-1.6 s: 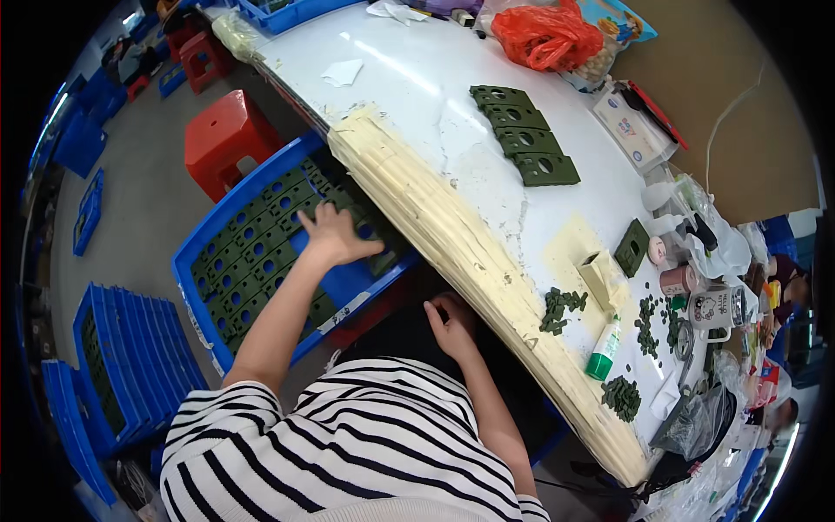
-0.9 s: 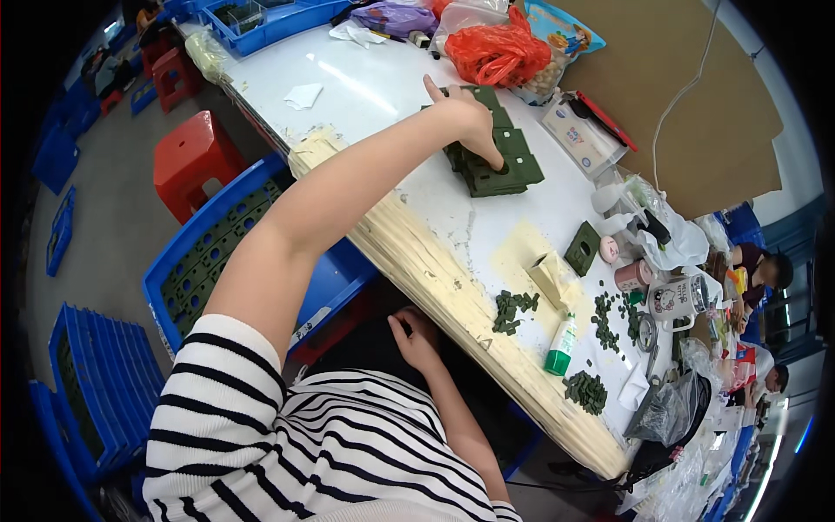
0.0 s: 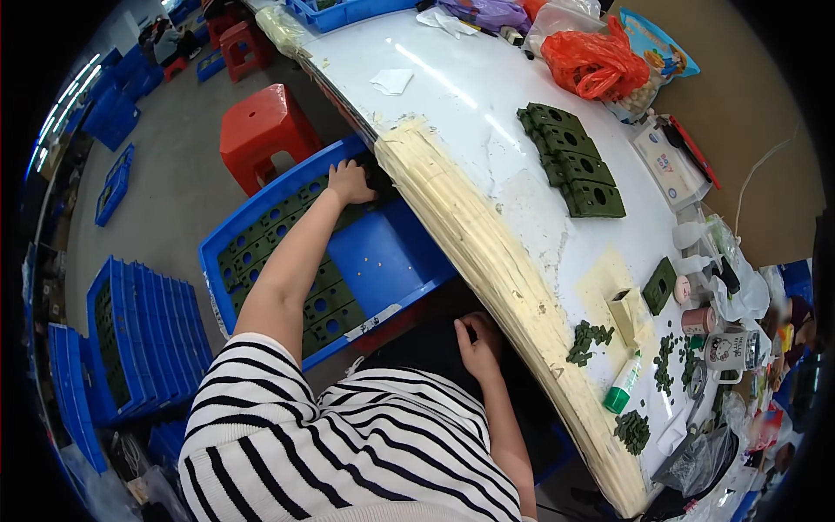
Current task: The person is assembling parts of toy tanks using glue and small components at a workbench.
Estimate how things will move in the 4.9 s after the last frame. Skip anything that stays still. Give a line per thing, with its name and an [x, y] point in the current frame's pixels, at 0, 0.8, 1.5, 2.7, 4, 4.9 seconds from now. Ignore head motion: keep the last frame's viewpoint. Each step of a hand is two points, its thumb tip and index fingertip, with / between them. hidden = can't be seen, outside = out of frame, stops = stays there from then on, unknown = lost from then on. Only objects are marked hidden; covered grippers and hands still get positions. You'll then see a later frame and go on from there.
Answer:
second bunch of green tank hulls: [363, 183] [480, 80] [570, 138] stops
third bunch of green tank hulls: hidden hidden [325, 213] [335, 229] [348, 246] [412, 96]
left hand: [375, 197]/[364, 175] [462, 103]/[441, 84] [379, 120]/[361, 122] [362, 236]/[362, 215] [354, 264]/[344, 236] [405, 121]/[385, 107]

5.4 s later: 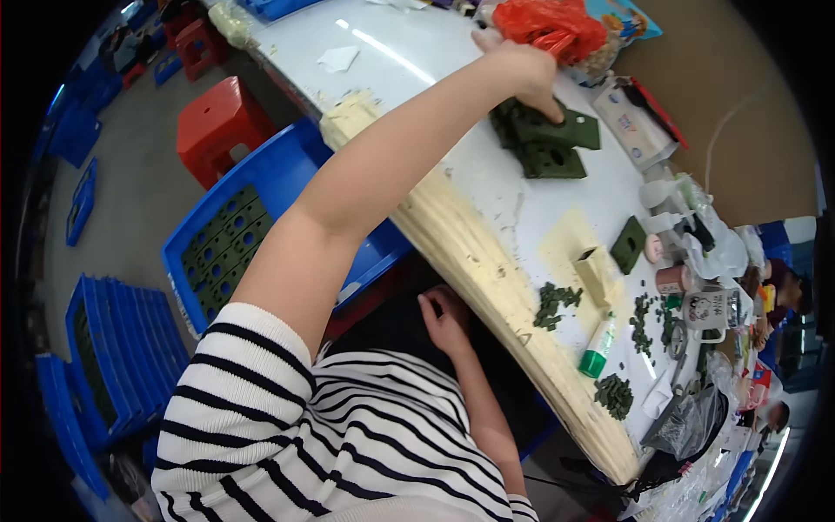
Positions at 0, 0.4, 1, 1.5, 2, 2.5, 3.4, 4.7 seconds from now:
fourth bunch of green tank hulls: [250, 235] [250, 235] [276, 285] [272, 261] [544, 105] [570, 106] [565, 101] hidden
fifth bunch of green tank hulls: hidden [232, 223] [232, 223] [232, 223] [232, 223] [232, 223] [240, 226] [589, 91]
left hand: [554, 121]/[533, 78] [343, 164]/[334, 138] [287, 315]/[265, 276] [284, 292]/[256, 258] [527, 145]/[498, 82] [588, 135]/[558, 76] [255, 248]/[238, 225] [597, 103]/[581, 75]

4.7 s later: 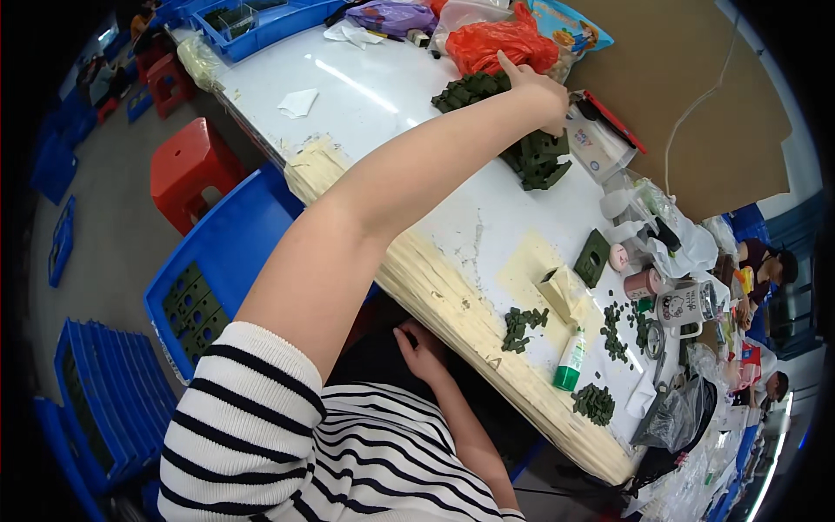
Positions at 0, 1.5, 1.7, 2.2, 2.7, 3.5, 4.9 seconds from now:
sixth bunch of green tank hulls: hidden [230, 352] [238, 321] [563, 92] [542, 97] [542, 111] hidden
seventh bunch of green tank hulls: [194, 303] [194, 303] [194, 303] [194, 303] [194, 303] [204, 288] [572, 123]
left hand: [557, 128]/[540, 100] [243, 382]/[221, 345] [242, 355]/[220, 314] [549, 124]/[523, 73] [560, 117]/[550, 74] [210, 299]/[198, 280] [572, 128]/[559, 97]

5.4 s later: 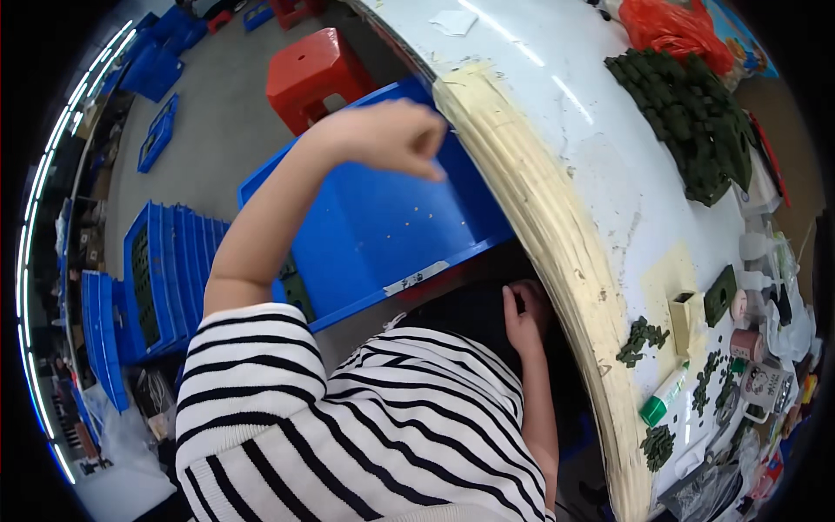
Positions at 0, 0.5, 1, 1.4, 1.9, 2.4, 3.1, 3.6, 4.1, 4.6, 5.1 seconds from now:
green toy tank hull: [296, 298] [294, 296] [276, 240] [282, 219] [276, 209] outside [755, 86] [692, 228] [742, 247] [760, 281] [728, 280]
green toy tank hull: [281, 258] [281, 258] [281, 247] [281, 222] [275, 212] hidden hidden hidden [667, 205] [671, 224] [658, 207]
green toy tank hull: [267, 212] [267, 212] [267, 212] [270, 206] [273, 200] [624, 21] [721, 103] stops
green and white glue bottle: [664, 395] [664, 395] [664, 395] [664, 395] [664, 395] [664, 395] [664, 395] [664, 395] [661, 389] [760, 434] [758, 373]
left hand: [431, 178]/[416, 154] [330, 317]/[311, 291] [291, 255]/[269, 227] [291, 232]/[265, 199] [285, 206]/[257, 189] unknown
right hand: [507, 290]/[512, 294] [506, 286]/[511, 292] [505, 288]/[510, 292] [504, 290]/[508, 295] [507, 301]/[514, 299] [492, 382]/[499, 370] [631, 418]/[651, 410] [674, 432]/[687, 419] [653, 413]/[662, 390] [771, 419]/[760, 414] [771, 376]/[755, 354]

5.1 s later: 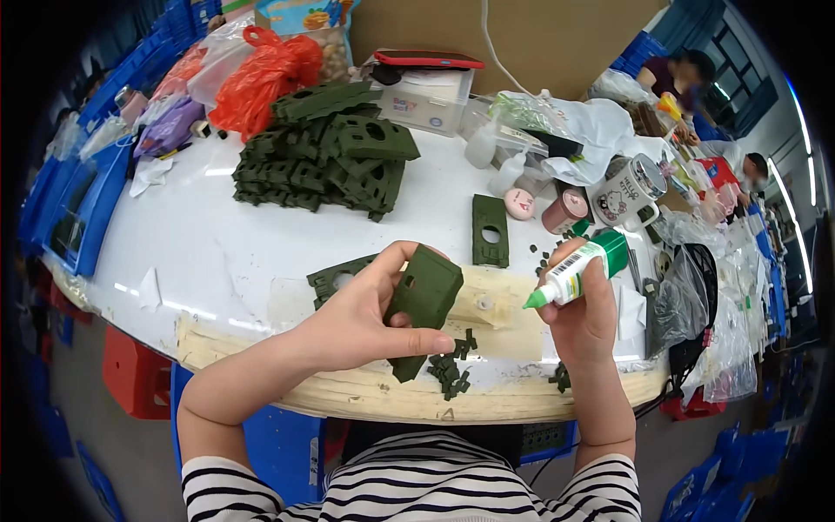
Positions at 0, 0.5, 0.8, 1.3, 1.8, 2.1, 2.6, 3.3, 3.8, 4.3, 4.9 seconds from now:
green toy tank hull: [421, 311] [469, 290] [452, 257] [462, 323] [463, 343] stops
green and white glue bottle: [578, 270] [609, 288] hidden [589, 298] [545, 309] [541, 307] [541, 305] [541, 306] [544, 302] [544, 305] [552, 297]
left hand: [448, 352]/[445, 271] [501, 286]/[482, 241] [476, 257]/[464, 195] [472, 346]/[484, 287] [476, 369]/[491, 308] [477, 371]/[494, 310] [475, 368]/[495, 320] [476, 372]/[497, 312] [478, 370]/[499, 316] [478, 365]/[498, 323] [478, 360]/[495, 312]
right hand: [595, 256]/[557, 260] [622, 279]/[589, 273] unknown

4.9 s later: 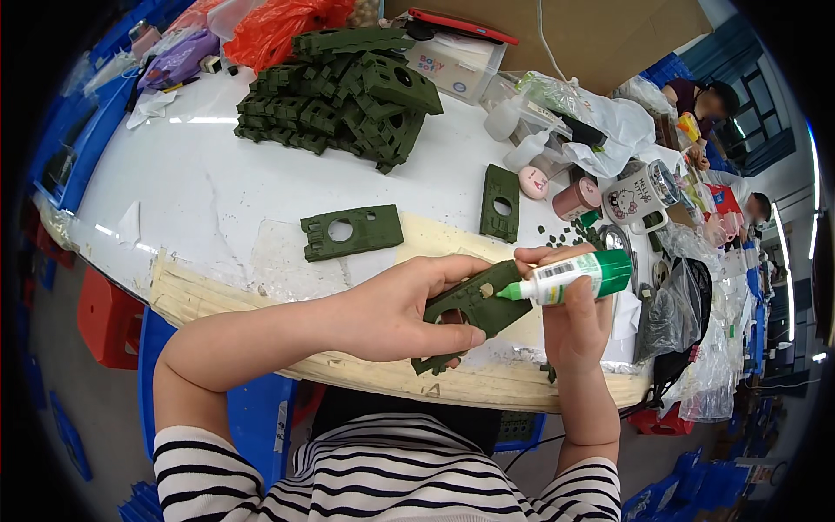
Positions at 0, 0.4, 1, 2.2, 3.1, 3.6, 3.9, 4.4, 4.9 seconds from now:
green toy tank hull: [467, 313] [465, 251] [483, 262] hidden [477, 254] stops
green and white glue bottle: [569, 278] [577, 310] [557, 310] hidden [551, 306] [550, 310] [550, 311] [553, 308] [584, 294]
left hand: [483, 334]/[503, 286] [464, 237]/[481, 205] [477, 263]/[494, 219] unknown
right hand: [582, 283]/[549, 259] [592, 337]/[552, 280] [549, 347]/[536, 283] unknown

